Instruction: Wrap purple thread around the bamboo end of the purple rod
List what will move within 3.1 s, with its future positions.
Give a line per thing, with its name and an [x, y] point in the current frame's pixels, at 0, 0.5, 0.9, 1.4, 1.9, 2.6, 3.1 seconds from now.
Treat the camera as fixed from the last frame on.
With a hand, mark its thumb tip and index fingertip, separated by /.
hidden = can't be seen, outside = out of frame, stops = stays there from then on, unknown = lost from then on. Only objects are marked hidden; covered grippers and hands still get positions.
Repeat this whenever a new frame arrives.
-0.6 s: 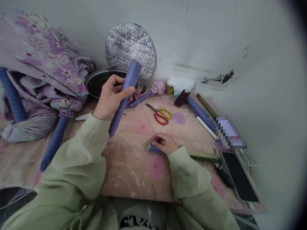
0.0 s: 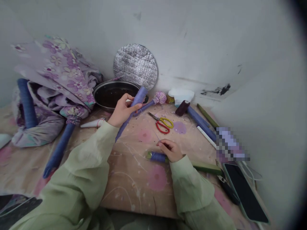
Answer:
purple thread-wrapped rod: [130, 113] [145, 118] [147, 121] [152, 131] [153, 132] [154, 132] [155, 134]
left hand: [143, 106]/[133, 103] [151, 120]/[146, 117] [152, 124]/[149, 120] [155, 134]/[153, 130] [156, 136]/[154, 132] [158, 134]/[154, 132] [160, 137]/[158, 134]
right hand: [158, 144]/[157, 147] [172, 139]/[169, 142] [176, 138]/[173, 141] [177, 137]/[174, 141] [177, 134]/[175, 137] [177, 132]/[176, 135] [178, 132]/[177, 135]

